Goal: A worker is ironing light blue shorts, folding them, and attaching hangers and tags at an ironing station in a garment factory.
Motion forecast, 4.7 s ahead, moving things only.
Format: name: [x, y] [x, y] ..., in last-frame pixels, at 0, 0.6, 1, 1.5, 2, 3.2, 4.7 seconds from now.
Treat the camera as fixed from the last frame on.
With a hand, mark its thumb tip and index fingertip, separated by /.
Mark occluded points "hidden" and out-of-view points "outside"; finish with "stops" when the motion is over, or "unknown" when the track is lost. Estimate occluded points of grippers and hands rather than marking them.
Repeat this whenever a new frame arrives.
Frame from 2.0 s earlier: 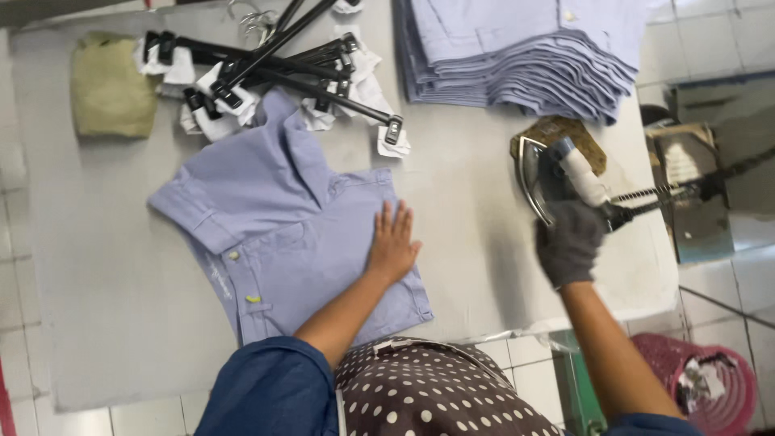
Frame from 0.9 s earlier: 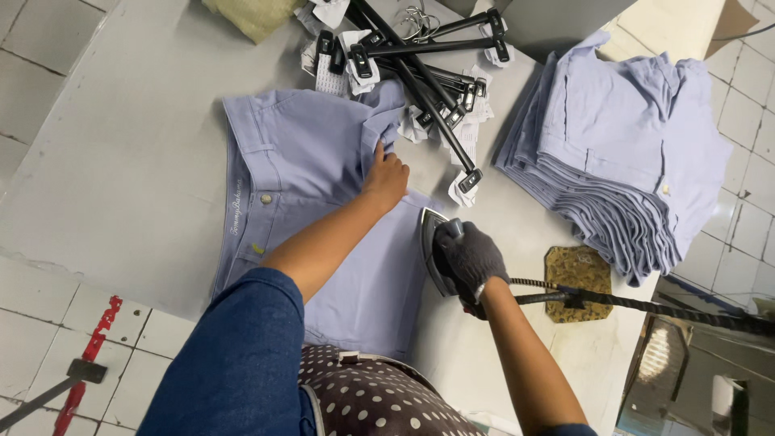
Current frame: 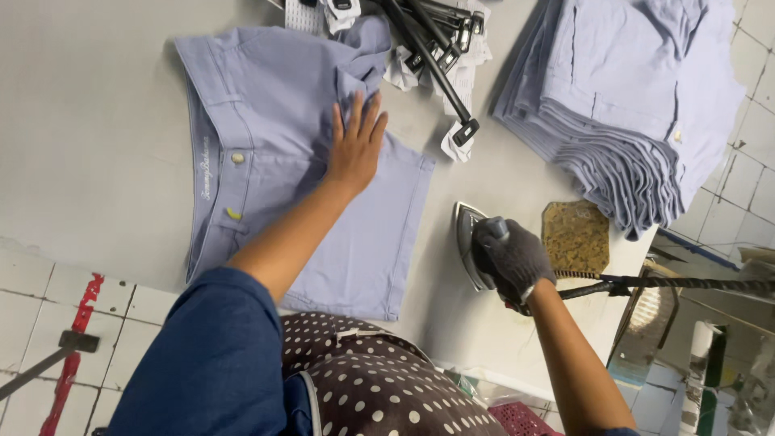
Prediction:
light blue shorts: [303, 176] [304, 178] [304, 196] [310, 181] [316, 182] [312, 180] [309, 173]
steam iron: [490, 252] [379, 222] [424, 303] [349, 286] [423, 292] [491, 303] [483, 258]
left hand: [382, 145]/[385, 120] [420, 334]/[426, 298] [269, 278]/[262, 264] [217, 244]/[205, 262] [228, 207]/[222, 220] [378, 326]/[394, 316] [201, 203]/[197, 208]
right hand: [481, 246]/[497, 238] [352, 249]/[364, 226] [407, 343]/[415, 322] [328, 336]/[334, 316] [401, 325]/[409, 301] [480, 306]/[496, 295] [469, 239]/[480, 236]

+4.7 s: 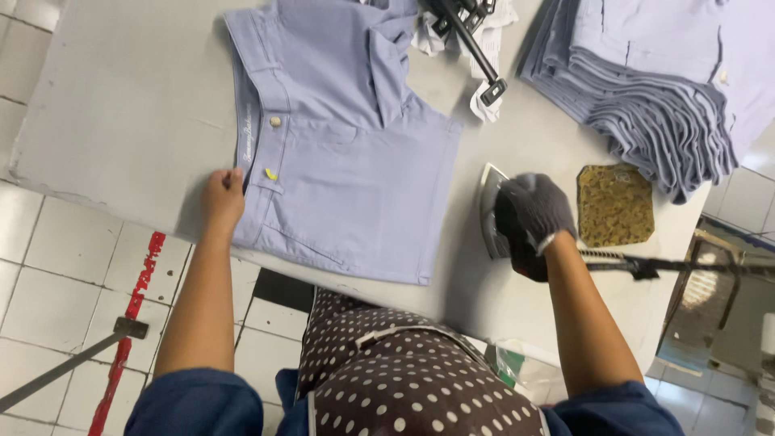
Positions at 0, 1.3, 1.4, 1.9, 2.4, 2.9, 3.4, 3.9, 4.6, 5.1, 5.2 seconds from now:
light blue shorts: [339, 145] [293, 245] [286, 262] [304, 236] [313, 201] [322, 192] [348, 199] [345, 191] [340, 194] stops
steam iron: [515, 220] [557, 239] stops
left hand: [241, 170]/[236, 178] [199, 237]/[210, 224] [187, 275]/[201, 251] [199, 143]/[205, 142] [255, 85]/[254, 99] [350, 103]/[349, 84] [423, 137]/[425, 130] [399, 292]/[395, 265] [366, 286]/[378, 282] [447, 225]/[441, 187] [451, 241]/[453, 206]
right hand: [498, 192]/[510, 193] [385, 221]/[388, 245] [388, 258]/[385, 274] [451, 229]/[453, 220] [426, 134]/[430, 141] [391, 241]/[410, 224] [403, 276]/[402, 270] [410, 266]/[424, 257] [410, 276]/[417, 262] [409, 287]/[419, 274] [417, 290]/[424, 274]

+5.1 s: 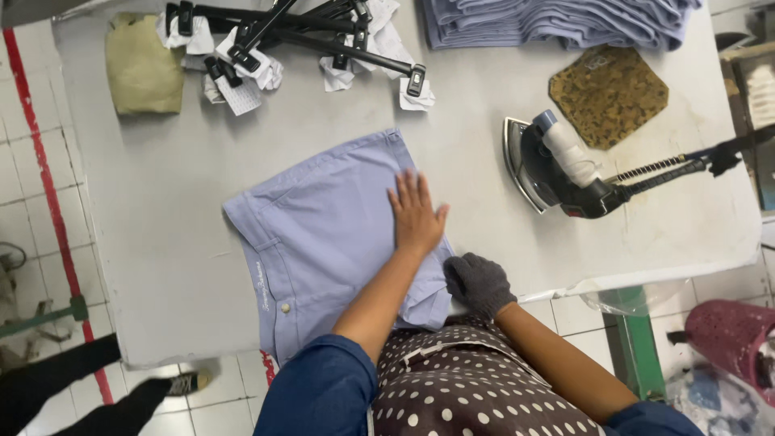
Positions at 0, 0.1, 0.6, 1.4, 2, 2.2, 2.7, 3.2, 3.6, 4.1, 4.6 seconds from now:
light blue shorts: [339, 242] [340, 245] [338, 251] [334, 254] [336, 249] [337, 249] [344, 251] [342, 259] [346, 254] stops
steam iron: [557, 167] [557, 167] [543, 165] [436, 226] [501, 207] [507, 197] [380, 198] [376, 162] [404, 161] [507, 165] [417, 156]
left hand: [449, 211]/[423, 183] [461, 223]/[443, 192] [432, 251]/[403, 226] [415, 310]/[415, 315] [414, 310]/[411, 316] [326, 287]/[316, 280] [255, 203]/[257, 213] [259, 211]/[257, 208] [257, 212]/[256, 210] [244, 213]/[244, 215] [247, 216]/[245, 218]
right hand: [449, 284]/[451, 268] [459, 283]/[457, 265] [516, 148]/[529, 138] [434, 286]/[429, 272] [491, 256]/[484, 242] [488, 226]/[487, 203] [344, 222]/[362, 206] [331, 181]/[343, 168] [366, 167]/[381, 154] [475, 158]/[493, 142] [384, 162]/[394, 146]

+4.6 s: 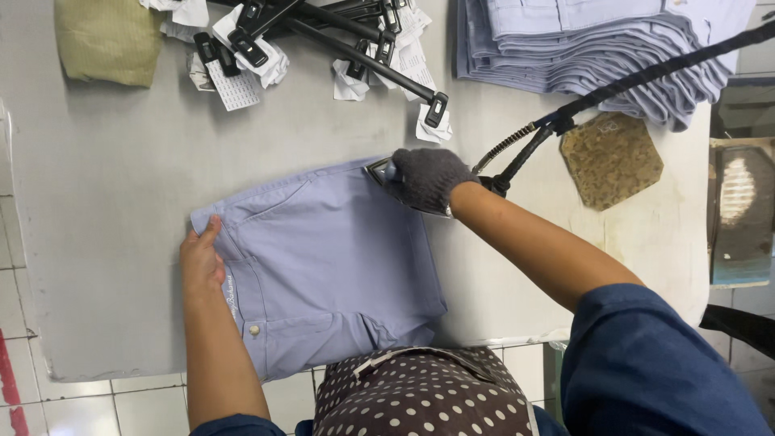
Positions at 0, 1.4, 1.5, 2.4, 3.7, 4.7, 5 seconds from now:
light blue shorts: [321, 266] outside outside [330, 435] [267, 308] stops
steam iron: [418, 182] [552, 200] stops
bunch of black clip hangers with tags: [321, 36] [321, 36] [321, 36] [321, 36] [312, 24] outside outside
left hand: [217, 217]/[213, 218] outside outside [186, 431]/[185, 416] [180, 280]/[143, 276] stops
right hand: [390, 194]/[402, 175] outside outside [468, 402]/[465, 380] [254, 129]/[260, 86] [311, 79]/[305, 55] [273, 79]/[288, 74]

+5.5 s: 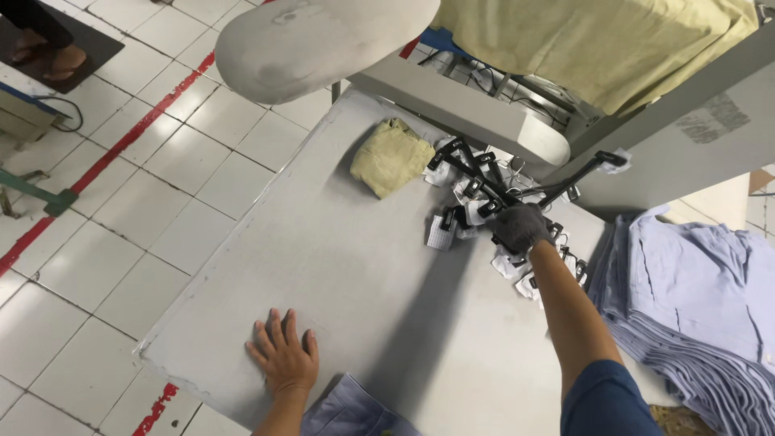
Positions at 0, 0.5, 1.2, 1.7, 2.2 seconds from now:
bunch of black clip hangers with tags: [503, 206] [498, 214] [526, 240] [522, 234] [521, 231]
right hand: [483, 225]/[494, 241] [488, 204]/[483, 224] [478, 275]/[504, 297] [528, 305]/[527, 290] [524, 297]/[511, 274]

